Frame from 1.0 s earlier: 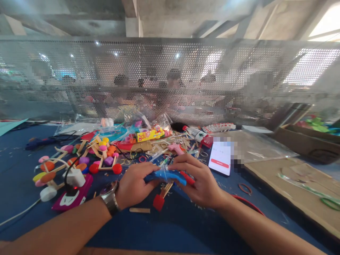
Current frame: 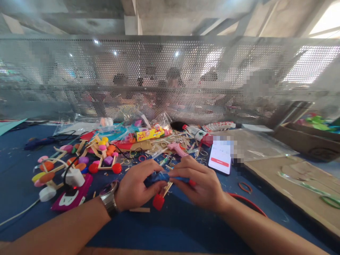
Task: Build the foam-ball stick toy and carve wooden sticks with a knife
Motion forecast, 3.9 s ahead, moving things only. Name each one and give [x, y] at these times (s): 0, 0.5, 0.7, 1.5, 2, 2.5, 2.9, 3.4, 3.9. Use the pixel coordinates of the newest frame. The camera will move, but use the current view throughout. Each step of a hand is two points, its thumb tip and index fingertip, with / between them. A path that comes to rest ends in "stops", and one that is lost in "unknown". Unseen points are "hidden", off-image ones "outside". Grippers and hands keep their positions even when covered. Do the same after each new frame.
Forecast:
blue foam clay in clear plastic wrapper: [161, 177] [159, 175] [158, 174] [161, 178] [159, 174] [160, 172] [153, 180] stops
left hand: [168, 181]/[164, 177] [166, 180]/[163, 174] [165, 178]/[164, 171] [168, 185]/[163, 177] [165, 178]/[161, 175] [156, 169]/[156, 169] [169, 188]/[154, 178] [168, 189]/[159, 179] [167, 187]/[160, 178]
right hand: [173, 177]/[168, 177] [176, 173]/[166, 166] [179, 169]/[168, 168] [167, 185]/[160, 172] [181, 162]/[179, 167] [194, 167]/[191, 179] [178, 166]/[170, 170] [174, 198]/[156, 180] [167, 188]/[155, 181]

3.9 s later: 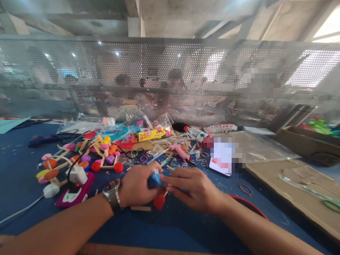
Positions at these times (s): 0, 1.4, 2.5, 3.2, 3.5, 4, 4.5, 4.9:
blue foam clay in clear plastic wrapper: [155, 180] [146, 166] [140, 179] stops
left hand: [168, 187]/[161, 178] [147, 169]/[149, 152] [149, 175]/[149, 159] [146, 177]/[144, 158] [126, 168]/[131, 162] [115, 174]/[120, 175] [114, 167]/[120, 170] [114, 161]/[121, 164]
right hand: [169, 188]/[157, 180] [187, 176]/[183, 181] [182, 174]/[176, 175] [185, 179]/[178, 183] [186, 180]/[179, 183] [185, 181]/[178, 186] [183, 182]/[176, 186] [183, 183]/[179, 187]

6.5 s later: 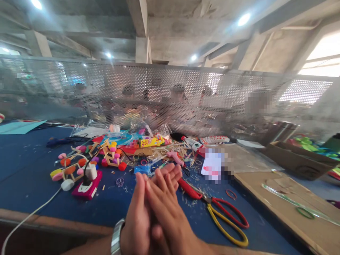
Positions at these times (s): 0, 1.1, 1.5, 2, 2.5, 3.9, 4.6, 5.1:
blue foam clay in clear plastic wrapper: [142, 169] [142, 169] [142, 169] [142, 169] [142, 169] [142, 169] [154, 165] [161, 160]
left hand: [143, 166]/[176, 163] [114, 205]/[147, 181] [113, 201]/[136, 175] unknown
right hand: [153, 232]/[147, 185] [120, 231]/[113, 209] [117, 238]/[104, 224] outside/[105, 246] unknown

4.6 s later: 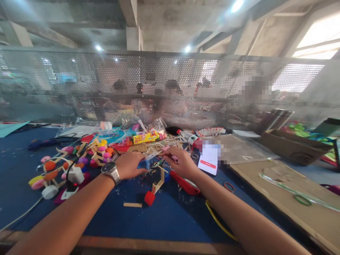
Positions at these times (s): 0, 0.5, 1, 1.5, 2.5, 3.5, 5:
blue foam clay in clear plastic wrapper: [144, 164] [152, 160] [153, 159] stops
left hand: [146, 170]/[145, 161] [155, 162]/[156, 154] [157, 163]/[158, 151] [157, 162]/[158, 151] [156, 162]/[158, 153] stops
right hand: [164, 156]/[161, 157] [160, 159]/[156, 157] stops

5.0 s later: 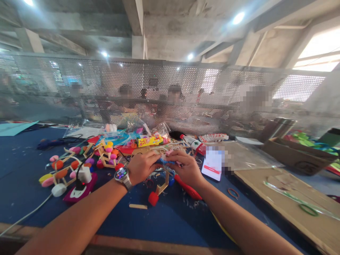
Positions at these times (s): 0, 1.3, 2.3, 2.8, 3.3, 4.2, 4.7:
blue foam clay in clear plastic wrapper: [161, 161] [160, 160] [159, 157] [158, 159] [157, 157] [150, 161] [145, 161]
small piece of blue foam clay: hidden hidden [176, 155] [173, 169] [171, 166] [174, 161] [166, 172]
left hand: [162, 165]/[162, 156] [161, 164]/[161, 157] [160, 161]/[158, 156] [163, 163]/[160, 156] [160, 160]/[159, 155] [152, 161]/[150, 157] [156, 152]/[168, 159]
right hand: [164, 162]/[164, 162] [164, 160]/[164, 158] [174, 153]/[171, 149] [166, 169]/[162, 151] [168, 165]/[164, 149] [171, 158]/[166, 157] [161, 171]/[159, 157]

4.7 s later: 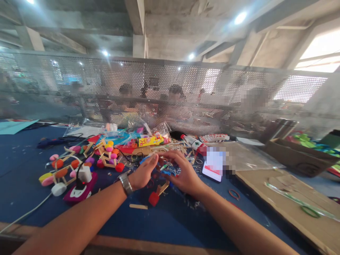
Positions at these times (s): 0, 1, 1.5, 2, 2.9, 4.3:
small piece of blue foam clay: [167, 172] [167, 171] [166, 166] stops
left hand: [157, 152]/[169, 159] [174, 175]/[169, 154] [168, 161]/[168, 157] [168, 164]/[169, 157] stops
right hand: [162, 170]/[159, 156] [170, 171]/[161, 164] [163, 168]/[159, 159] [164, 166]/[159, 160] [165, 167]/[160, 158] [166, 169]/[161, 162]

